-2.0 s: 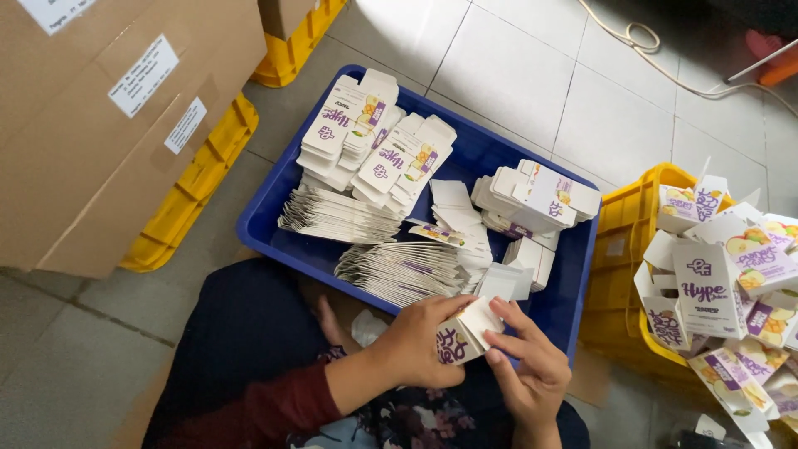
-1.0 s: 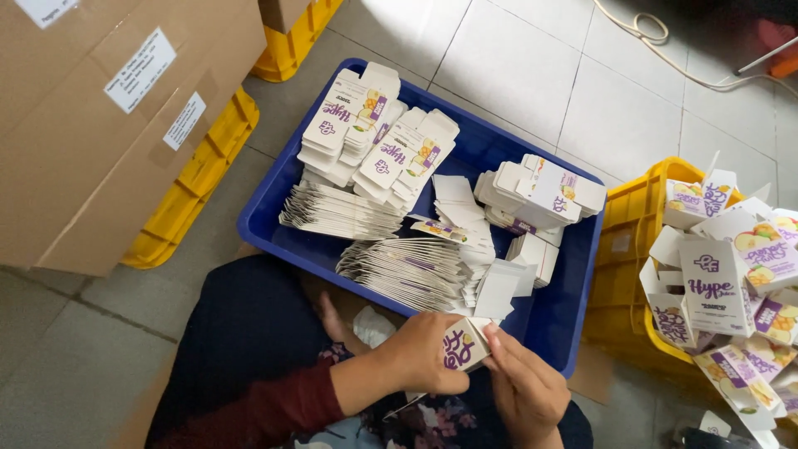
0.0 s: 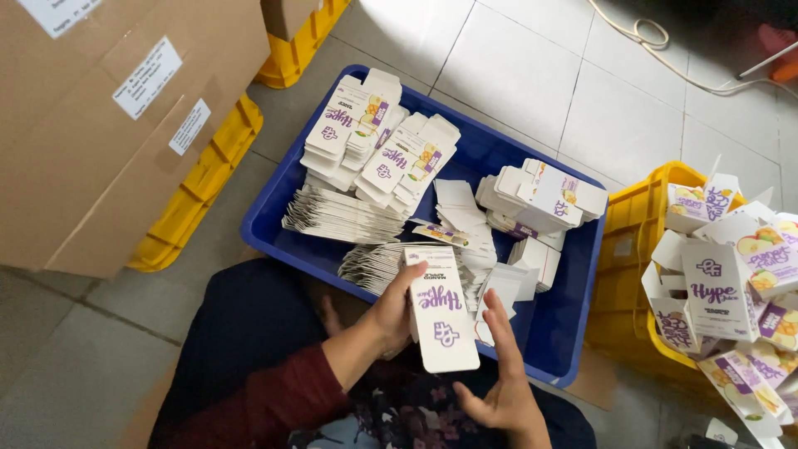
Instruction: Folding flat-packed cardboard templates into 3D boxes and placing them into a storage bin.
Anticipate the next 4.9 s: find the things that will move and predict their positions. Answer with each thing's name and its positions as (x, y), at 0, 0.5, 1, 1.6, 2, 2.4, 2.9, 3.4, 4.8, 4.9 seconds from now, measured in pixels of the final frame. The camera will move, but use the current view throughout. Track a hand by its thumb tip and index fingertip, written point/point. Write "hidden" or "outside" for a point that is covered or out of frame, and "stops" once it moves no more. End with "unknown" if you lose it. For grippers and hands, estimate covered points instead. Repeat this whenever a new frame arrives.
white and purple Hype carton: (438, 303) (473, 310) (412, 246) (412, 251) (412, 249) (416, 253) (415, 253) (416, 250) stops
white cardboard insert: hidden hidden hidden (495, 290) (513, 283) (483, 285) (479, 284) (485, 282) (443, 295) (443, 304)
thin white paper strip: (509, 284) (509, 284) (509, 284) (519, 271) (511, 278) stops
left hand: (419, 268)/(441, 267) (448, 359)/(458, 247) (421, 269)/(395, 236) (421, 278)/(394, 240) stops
right hand: (456, 386)/(482, 309) (510, 297)/(510, 306) (501, 295)/(517, 288) (493, 302)/(514, 306) (534, 284)/(534, 282) (497, 293)/(497, 272) (455, 311)/(496, 269) (460, 305)/(502, 268) (427, 316)/(449, 281) (426, 315)/(444, 290)

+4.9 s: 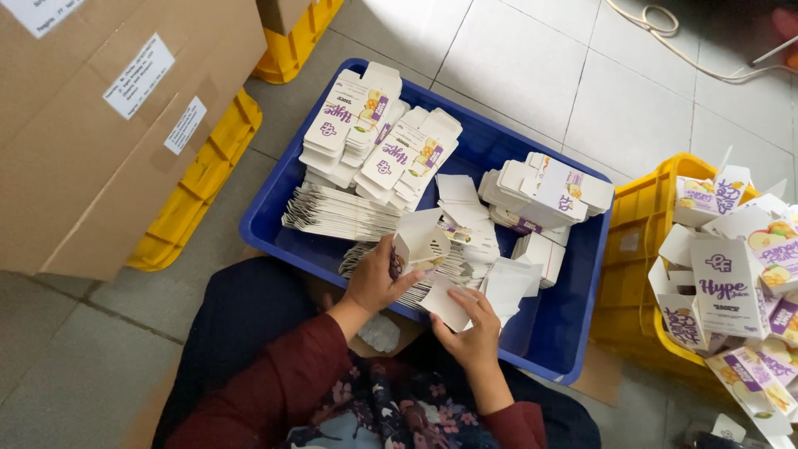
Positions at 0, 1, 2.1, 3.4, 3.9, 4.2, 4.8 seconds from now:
white and purple Hype carton: (419, 244) (418, 244) (433, 278) (431, 293) stops
left hand: (426, 276)/(403, 239) (422, 271)/(398, 237) (421, 283)/(400, 266) (413, 285)/(409, 262) stops
right hand: (430, 315)/(448, 290) (430, 323)/(439, 302) (459, 311)/(464, 297) (452, 326)/(463, 299) (438, 321)/(455, 302) (442, 305)/(457, 290) (451, 310)/(443, 320)

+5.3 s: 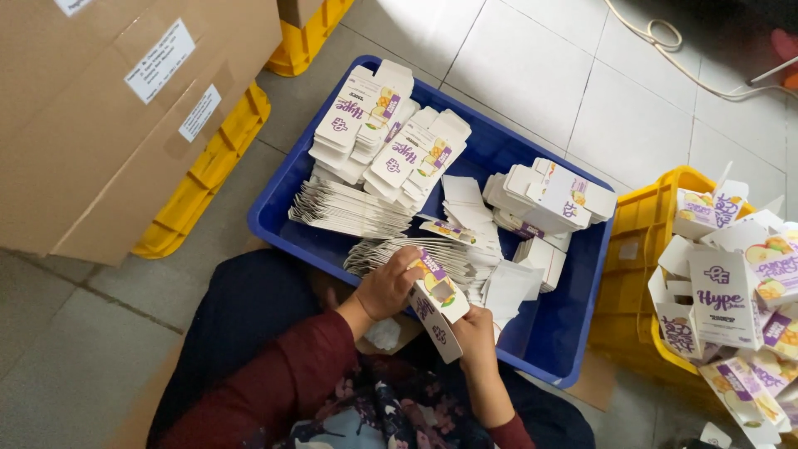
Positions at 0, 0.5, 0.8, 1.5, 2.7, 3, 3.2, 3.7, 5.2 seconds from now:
white and purple Hype carton: (436, 299) (437, 298) (440, 301) (428, 274) hidden hidden hidden hidden hidden
left hand: (420, 280)/(421, 269) (424, 276)/(424, 268) (433, 289)/(426, 262) (423, 308)/(407, 287) (429, 283)/(426, 272) (436, 288)/(427, 274) (436, 287)/(428, 274) (436, 287)/(427, 274) (425, 270)/(430, 259)
right hand: (442, 309)/(438, 311) (439, 302)/(435, 308) (455, 302)/(452, 309) (420, 319)/(461, 266) unknown

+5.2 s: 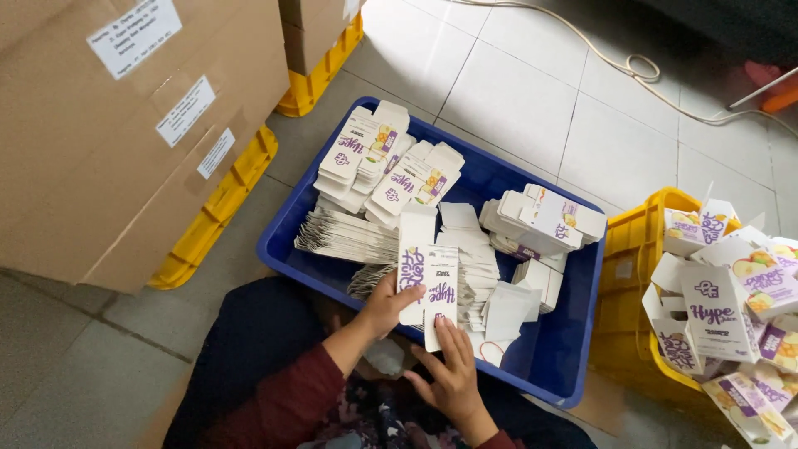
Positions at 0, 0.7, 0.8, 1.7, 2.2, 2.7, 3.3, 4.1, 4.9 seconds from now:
white and purple Hype carton: (426, 277) (452, 311) (459, 321) (466, 358) (459, 359) (455, 364) (453, 366) (461, 376) (462, 380)
left hand: (420, 293)/(424, 282) (443, 328)/(431, 270) (448, 338)/(441, 275) (460, 380)/(465, 346) (458, 378)/(466, 327) (458, 384)/(468, 317) (460, 376)/(475, 318) (467, 370)/(477, 331) (469, 358)/(473, 323)
right hand: (407, 369)/(420, 346) (446, 343)/(451, 329) (459, 345)/(475, 316) (531, 337)/(524, 322) (496, 359)/(486, 331) (486, 359)/(482, 339) (466, 381)/(475, 343) (486, 359)/(500, 361) (503, 352)/(499, 335)

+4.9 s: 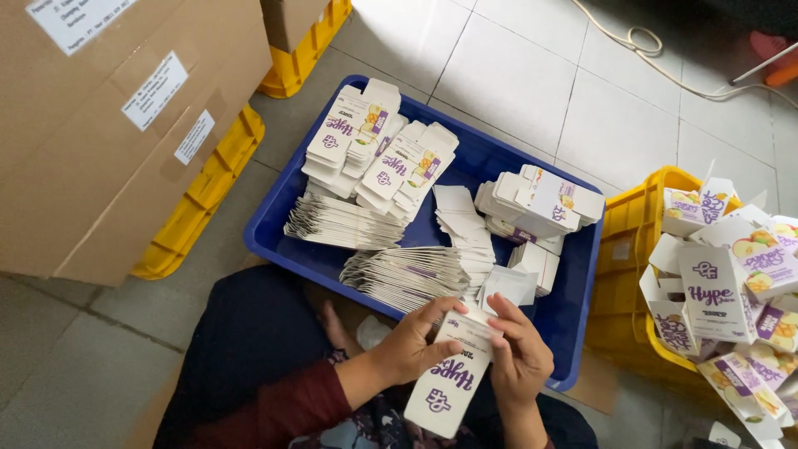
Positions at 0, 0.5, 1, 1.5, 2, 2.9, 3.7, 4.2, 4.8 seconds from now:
white and purple Hype carton: (454, 367) (459, 338) (439, 254) (431, 250) (426, 247) (424, 247) (430, 251) (431, 261) (432, 272)
white cardboard insert: hidden hidden hidden hidden hidden (526, 287) (504, 281) (515, 282) (474, 322)
thin white paper strip: (507, 286) (507, 286) (507, 286) (501, 293) (500, 301) (507, 284) stops
left hand: (460, 345)/(464, 309) (432, 306)/(443, 282) (422, 293)/(413, 252) (419, 285)/(405, 246) (416, 283)/(401, 245) (414, 283)/(399, 245) (416, 284)/(403, 246) (412, 280)/(406, 248) (409, 280)/(402, 249)
right hand: (495, 337)/(491, 320) (458, 353)/(465, 321) (522, 300)/(530, 282) (498, 314)/(508, 298) (489, 316)/(507, 301) (537, 292)/(529, 291) (468, 292)/(502, 299) (497, 293)/(543, 265) (487, 332)/(473, 303)

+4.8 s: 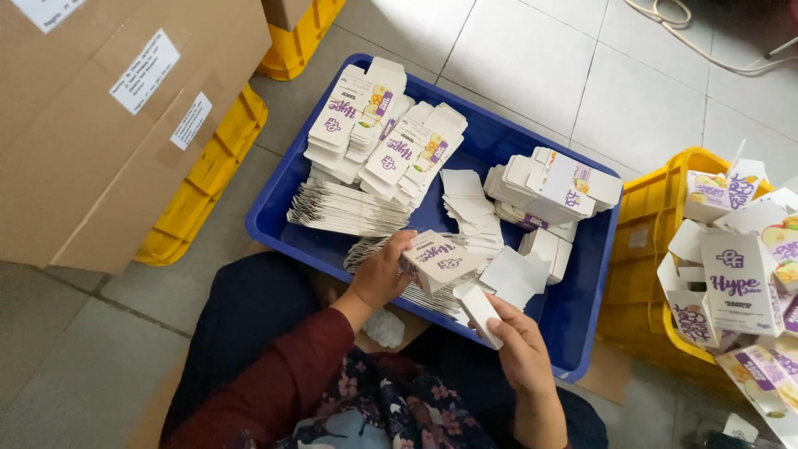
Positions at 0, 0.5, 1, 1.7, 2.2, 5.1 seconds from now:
white and purple Hype carton: (439, 262) (454, 285) (456, 313) (462, 335) (460, 343) hidden
left hand: (415, 270)/(408, 239) (423, 323)/(415, 269) (435, 313)/(441, 268) (445, 364)/(454, 291) (445, 371)/(455, 299) (428, 272)/(400, 223)
right hand: (495, 325)/(481, 295) (467, 323)/(476, 295) (472, 340)/(490, 314) (488, 369)/(505, 345) (482, 353)/(509, 362) unknown

